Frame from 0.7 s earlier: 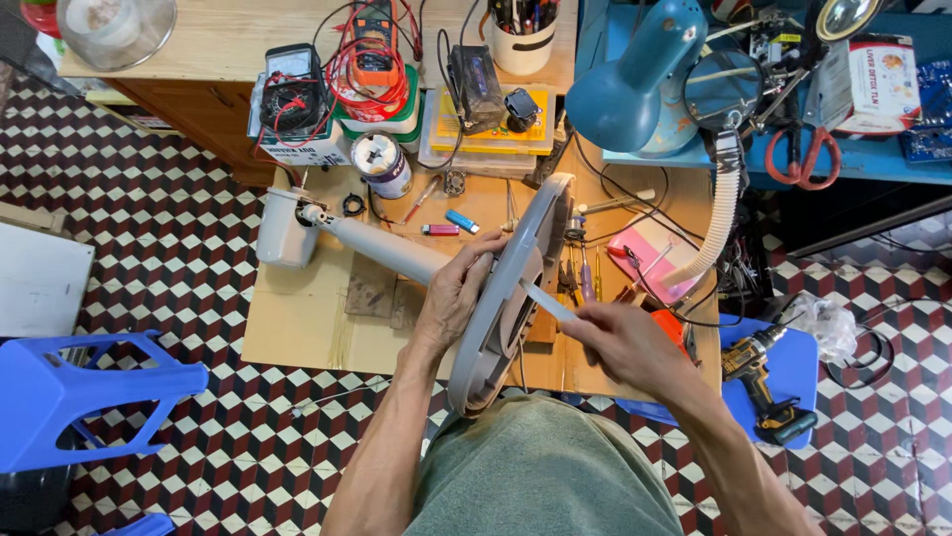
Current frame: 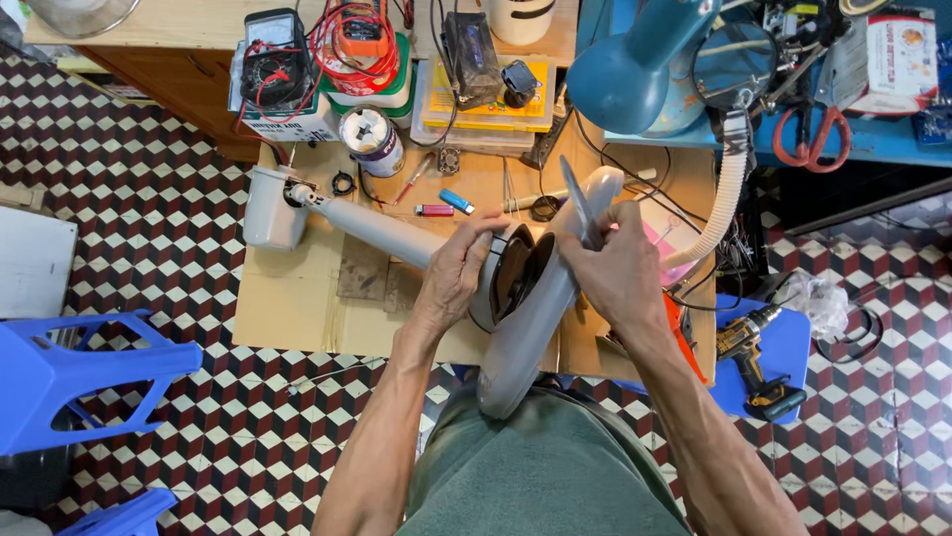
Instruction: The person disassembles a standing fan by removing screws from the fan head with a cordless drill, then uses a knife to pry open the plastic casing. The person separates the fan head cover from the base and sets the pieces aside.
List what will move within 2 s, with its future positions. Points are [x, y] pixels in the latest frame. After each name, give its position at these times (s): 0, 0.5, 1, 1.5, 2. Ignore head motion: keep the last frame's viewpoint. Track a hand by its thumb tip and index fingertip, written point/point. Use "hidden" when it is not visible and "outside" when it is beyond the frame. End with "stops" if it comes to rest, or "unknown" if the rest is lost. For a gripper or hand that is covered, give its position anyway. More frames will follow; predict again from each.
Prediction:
gray plastic fan base: [547, 295] [602, 322] [617, 339] [624, 363] [674, 449]
gray fan column with motor housing: [409, 244] [438, 243] [441, 249] [418, 242] [426, 264]
knife with wooden handle: [586, 220] [670, 274] [714, 306] [720, 347] [791, 439]
left hand: [482, 239]/[499, 226] [483, 239]/[492, 222] [499, 293]/[470, 264] [456, 283]/[427, 252] [472, 287]/[442, 258]
right hand: [562, 236]/[602, 227] [646, 287]/[679, 277] [683, 315]/[710, 291] [676, 346]/[682, 324] [723, 436]/[735, 407]

